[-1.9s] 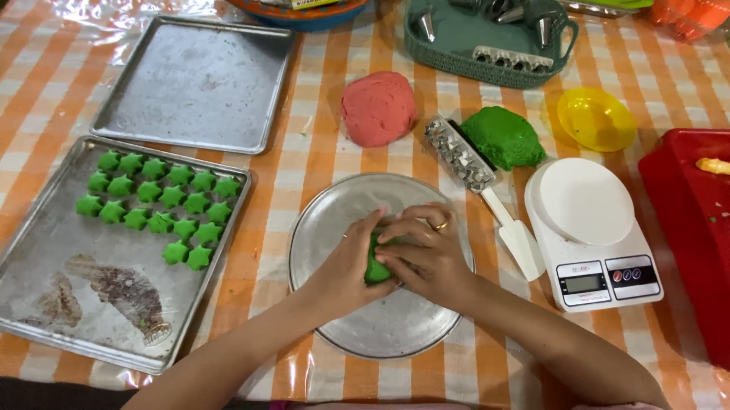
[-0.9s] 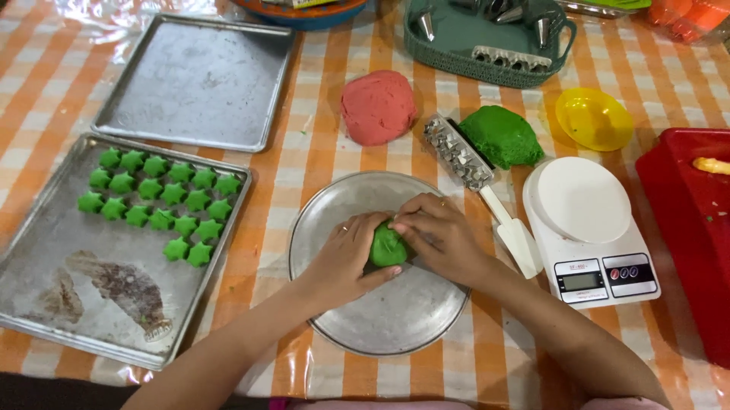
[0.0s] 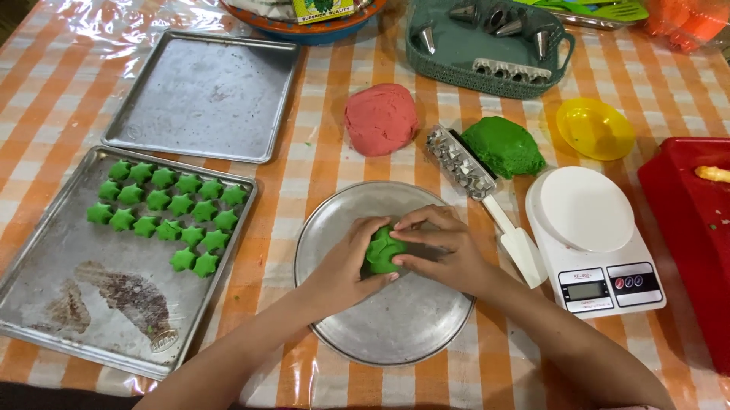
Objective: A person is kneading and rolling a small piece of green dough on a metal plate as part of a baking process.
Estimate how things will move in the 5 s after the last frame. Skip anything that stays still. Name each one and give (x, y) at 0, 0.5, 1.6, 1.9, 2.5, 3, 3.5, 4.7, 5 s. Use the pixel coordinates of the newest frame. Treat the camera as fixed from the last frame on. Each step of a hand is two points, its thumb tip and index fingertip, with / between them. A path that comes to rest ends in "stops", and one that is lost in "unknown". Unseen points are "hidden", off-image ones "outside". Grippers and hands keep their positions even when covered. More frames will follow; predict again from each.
small green dough ball: (384, 251) (383, 255) (382, 260) (383, 273) (389, 243) (383, 272) (391, 237) (371, 248) (368, 255)
left hand: (394, 274)/(390, 218) (396, 275)/(392, 224) (410, 294)/(390, 237) (401, 284)/(390, 265) (415, 234)/(409, 227) (418, 268)/(405, 269) (412, 226)/(404, 234) (388, 247)/(385, 233) (398, 267)/(393, 248)
right hand: (393, 257)/(389, 235) (388, 250)/(388, 251) (421, 211)/(410, 204) (420, 212)/(411, 206) (421, 211)/(413, 208) (421, 210)/(412, 208) (421, 206)/(416, 204) (412, 215)/(406, 215) (416, 214)/(409, 215)

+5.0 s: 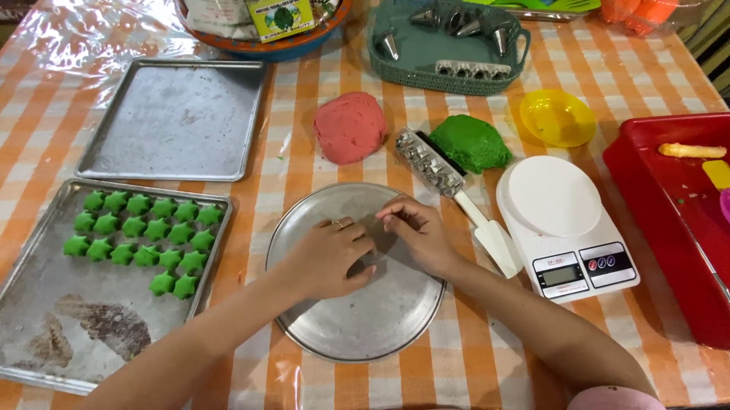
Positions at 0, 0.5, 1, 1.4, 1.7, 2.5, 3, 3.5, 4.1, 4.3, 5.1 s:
small green dough ball: (342, 261) (327, 264) (336, 242) (356, 247) (363, 252) (373, 267) (364, 263) (370, 270) (370, 250) (373, 275) (367, 279)
left hand: (371, 270)/(367, 252) (349, 268)/(340, 254) (356, 247)/(349, 235) (372, 245)/(361, 232) (384, 249)/(375, 244) (356, 334)/(330, 231) (354, 334)/(326, 231) (359, 331)/(329, 230) (359, 334)/(328, 232) (357, 333)/(327, 233) (366, 331)/(331, 231)
right hand: (385, 216)/(378, 218) (386, 215)/(378, 217) (395, 208)/(386, 210) (392, 210)/(384, 209) (386, 213)/(379, 213) (344, 266)/(347, 266) (336, 273)/(337, 269) (341, 267)/(349, 256) (348, 225)/(344, 231) (346, 287)/(338, 276) (334, 280)/(341, 277)

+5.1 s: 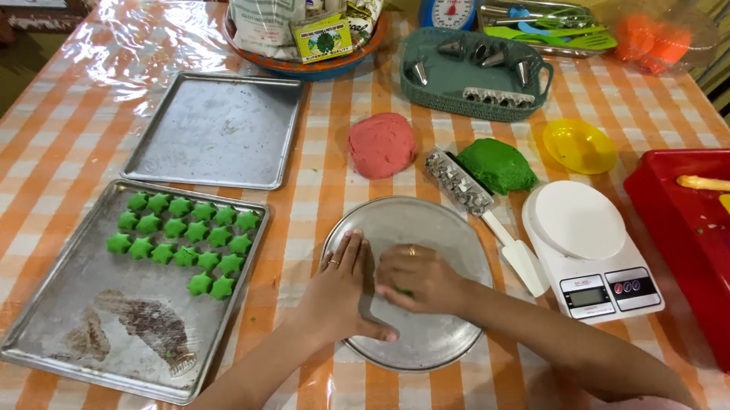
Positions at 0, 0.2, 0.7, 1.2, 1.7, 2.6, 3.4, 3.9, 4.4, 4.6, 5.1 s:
small green dough ball: (407, 288) (436, 283) (414, 294) (416, 275) (433, 268) (426, 306) (413, 251) (430, 254) (416, 282) (422, 253) (422, 293)
left hand: (397, 342)/(365, 242) (395, 344)/(364, 241) (393, 342)/(364, 242) (396, 341)/(365, 241) (395, 346)/(368, 243) (385, 341)/(357, 239) (384, 344)/(353, 239) (381, 342)/(356, 245) stops
right hand: (376, 287)/(381, 285) (398, 285)/(428, 294) (391, 300)/(392, 286) (396, 272)/(390, 275) (407, 265)/(411, 276) (397, 321)/(398, 323) (399, 224)/(390, 237) (428, 260)/(420, 235) (423, 310)/(417, 302) (405, 233)/(399, 234) (423, 309)/(417, 289)

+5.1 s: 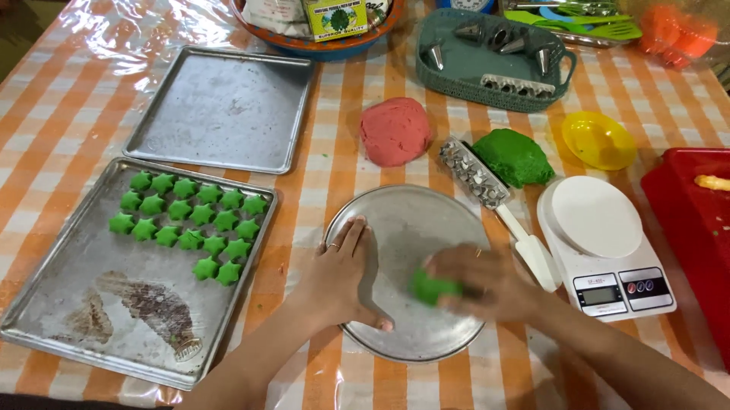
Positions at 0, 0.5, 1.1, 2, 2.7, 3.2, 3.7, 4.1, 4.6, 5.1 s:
small green dough ball: (436, 286) (415, 288) (396, 255) (424, 293) (432, 290) (402, 248) (451, 229) (432, 279) (413, 242) (456, 254)
right hand: (436, 302)/(430, 282) (389, 289)/(367, 267) (365, 255)/(365, 238) (414, 352)/(402, 324) (433, 321)/(416, 308) (373, 252)/(370, 239) (442, 197)/(425, 208) (396, 314)/(397, 286) (383, 238)/(385, 235) (442, 248)/(445, 235)

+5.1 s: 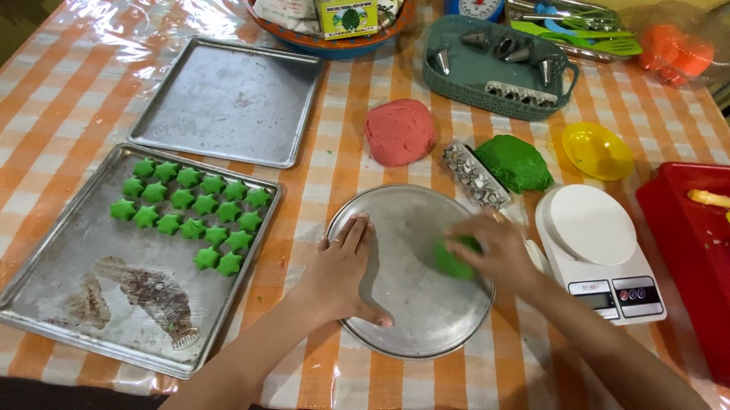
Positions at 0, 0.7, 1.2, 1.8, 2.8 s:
small green dough ball: (457, 256) (456, 278) (409, 293) (422, 249) (404, 296)
right hand: (444, 250)/(447, 237) (448, 301)/(441, 285) (382, 287)/(384, 285) (406, 220)/(392, 217) (373, 302)/(369, 282)

